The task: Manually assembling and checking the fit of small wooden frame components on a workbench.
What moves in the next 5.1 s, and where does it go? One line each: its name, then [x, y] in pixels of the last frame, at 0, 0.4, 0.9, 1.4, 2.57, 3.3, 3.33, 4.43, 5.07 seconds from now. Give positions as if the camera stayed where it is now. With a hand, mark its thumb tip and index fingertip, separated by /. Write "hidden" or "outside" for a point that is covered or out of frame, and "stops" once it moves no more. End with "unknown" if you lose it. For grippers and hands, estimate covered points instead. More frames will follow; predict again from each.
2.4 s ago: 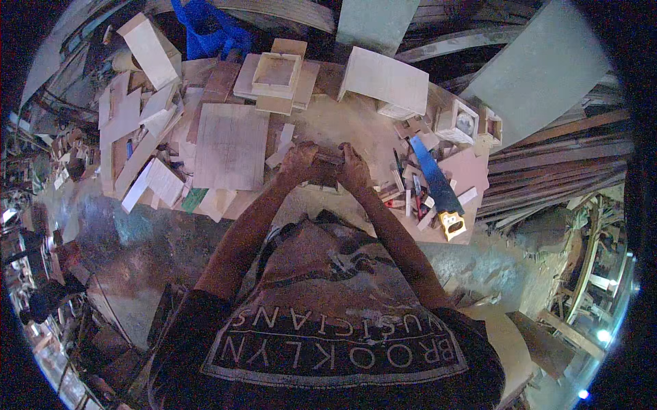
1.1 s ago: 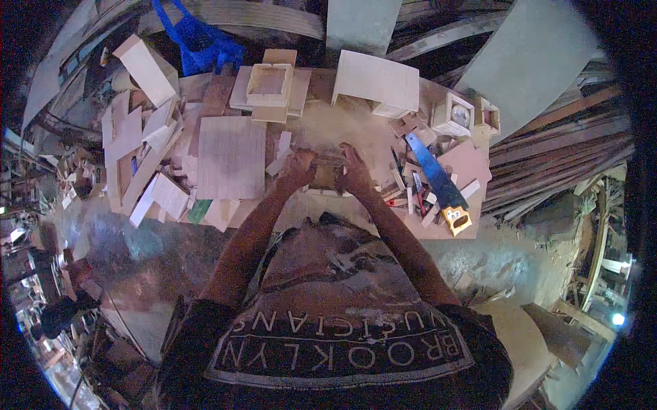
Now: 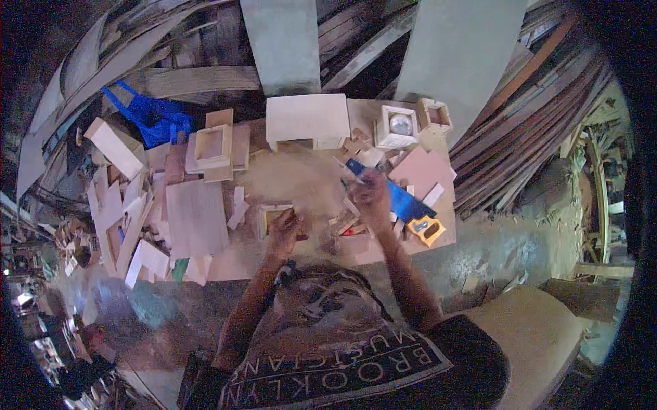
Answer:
small mitered wooden strip: [295, 216] [283, 212] [277, 223] [285, 215] [288, 203] [276, 217] [278, 214] [288, 211] [277, 211]
left hand: [301, 217]/[300, 212] [282, 223]/[278, 212] [273, 228]/[274, 219] [284, 225]/[284, 213] [289, 216]/[286, 202] [271, 224]/[274, 218] [273, 223]/[276, 217] [291, 219]/[292, 213] [277, 220]/[280, 215]
right hand: [356, 191]/[364, 176] [395, 133]/[398, 118] [393, 123]/[398, 119] [350, 177]/[346, 156] [371, 162]/[367, 141] [392, 129]/[392, 124] [395, 130]/[396, 124] [313, 223]/[304, 197] [399, 128]/[402, 116]

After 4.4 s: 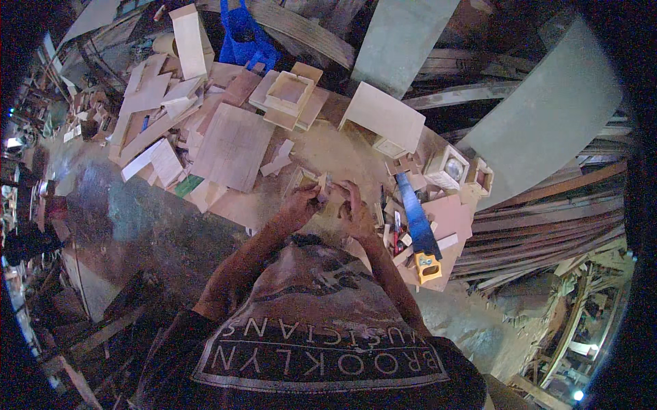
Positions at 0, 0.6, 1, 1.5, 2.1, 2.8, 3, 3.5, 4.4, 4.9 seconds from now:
left hand: [322, 197]/[324, 191] [309, 190]/[313, 187] [307, 190]/[309, 190] [318, 207]/[316, 194] [316, 190]/[319, 189] [319, 198]/[320, 189] [320, 198]/[321, 189] [314, 194]/[316, 187] [320, 193]/[316, 185] [329, 191]/[325, 182]
right hand: [343, 209]/[347, 183] [446, 171]/[453, 163] [447, 170]/[447, 164] [392, 191]/[395, 177] [353, 209]/[352, 187] [347, 218]/[336, 194] [350, 221]/[339, 199] [384, 207]/[388, 186] [450, 170]/[453, 163] [351, 210]/[345, 184]

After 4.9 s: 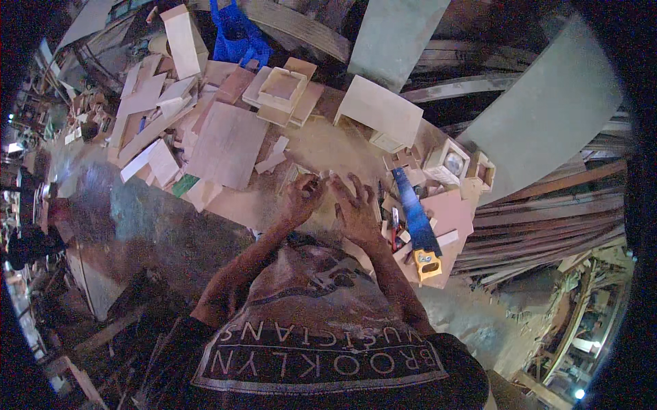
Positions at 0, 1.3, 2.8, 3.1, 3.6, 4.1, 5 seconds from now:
left hand: [322, 188]/[317, 179] [309, 184]/[312, 178] [311, 180]/[314, 175] [312, 179]/[314, 177] [312, 177]/[314, 176] [310, 173]/[316, 173] [316, 181]/[317, 177]
right hand: [344, 208]/[336, 181] [360, 196]/[371, 179] [323, 203]/[345, 193] [324, 204]/[345, 193] [324, 203]/[344, 196] [322, 203]/[339, 196] [324, 197]/[345, 190]

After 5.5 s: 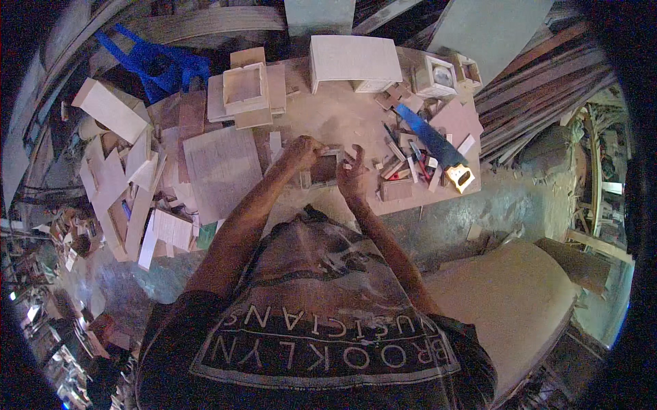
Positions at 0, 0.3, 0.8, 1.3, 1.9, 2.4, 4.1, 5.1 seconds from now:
small mitered wooden strip: [323, 184] [323, 184] [323, 184] [323, 184] [316, 184] [314, 182] [313, 186] [319, 163]
left hand: [326, 151]/[323, 150] [327, 150]/[322, 150] [322, 149]/[324, 144] [295, 176]/[294, 164] [304, 174]/[296, 159] [303, 172]/[295, 160] [314, 181]/[307, 171] [320, 172]/[313, 165]
right hand: [342, 164]/[356, 147] [342, 162]/[355, 144] [342, 162]/[357, 141] [369, 178]/[384, 162] [334, 188]/[326, 169] [336, 193]/[326, 175] [448, 61]/[440, 67] [368, 172]/[369, 166]

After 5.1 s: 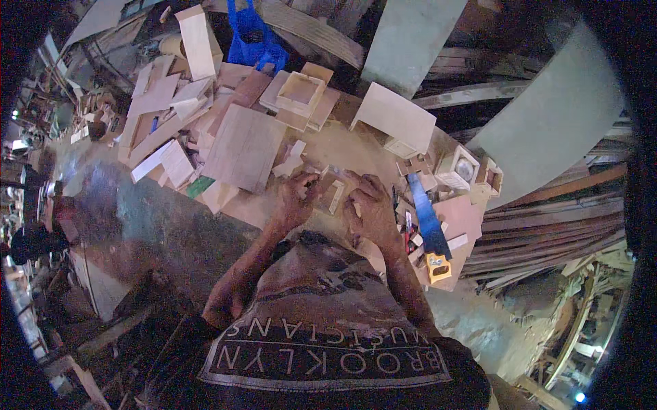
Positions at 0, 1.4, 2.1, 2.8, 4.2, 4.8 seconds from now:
small mitered wooden strip: [319, 177] [300, 173] [308, 184] [328, 183] [305, 181] [314, 185]
left hand: [317, 187]/[314, 177] [300, 194]/[300, 186] [302, 190]/[304, 185] [316, 186]/[324, 182] [304, 189]/[306, 186] [310, 198]/[308, 189]
right hand: [354, 206]/[357, 202] [461, 166]/[467, 163] [457, 167]/[458, 158] [355, 205]/[356, 198] [389, 196]/[388, 186] [454, 173]/[458, 162]

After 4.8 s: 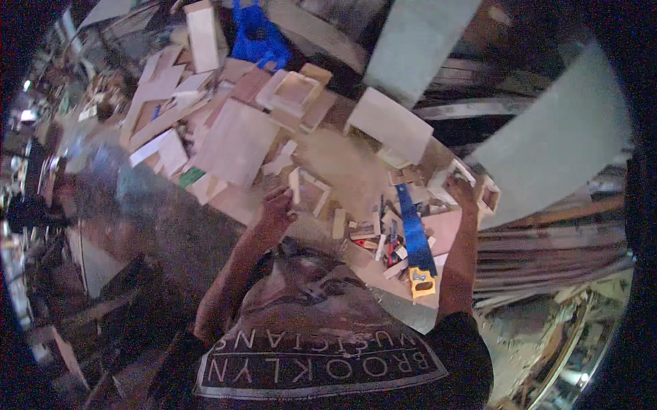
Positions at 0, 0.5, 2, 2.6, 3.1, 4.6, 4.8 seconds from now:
left hand: [290, 200]/[289, 191] [291, 186]/[297, 184] [285, 188]/[287, 186] [290, 189]/[294, 185] [279, 189]/[284, 185] [286, 181]/[291, 179] [286, 182]/[294, 178]
right hand: [446, 186]/[451, 175] [389, 211]/[386, 201] [314, 231]/[311, 219] [319, 229]/[320, 220] [446, 189]/[451, 182] [323, 224]/[325, 221] [324, 223]/[323, 217]

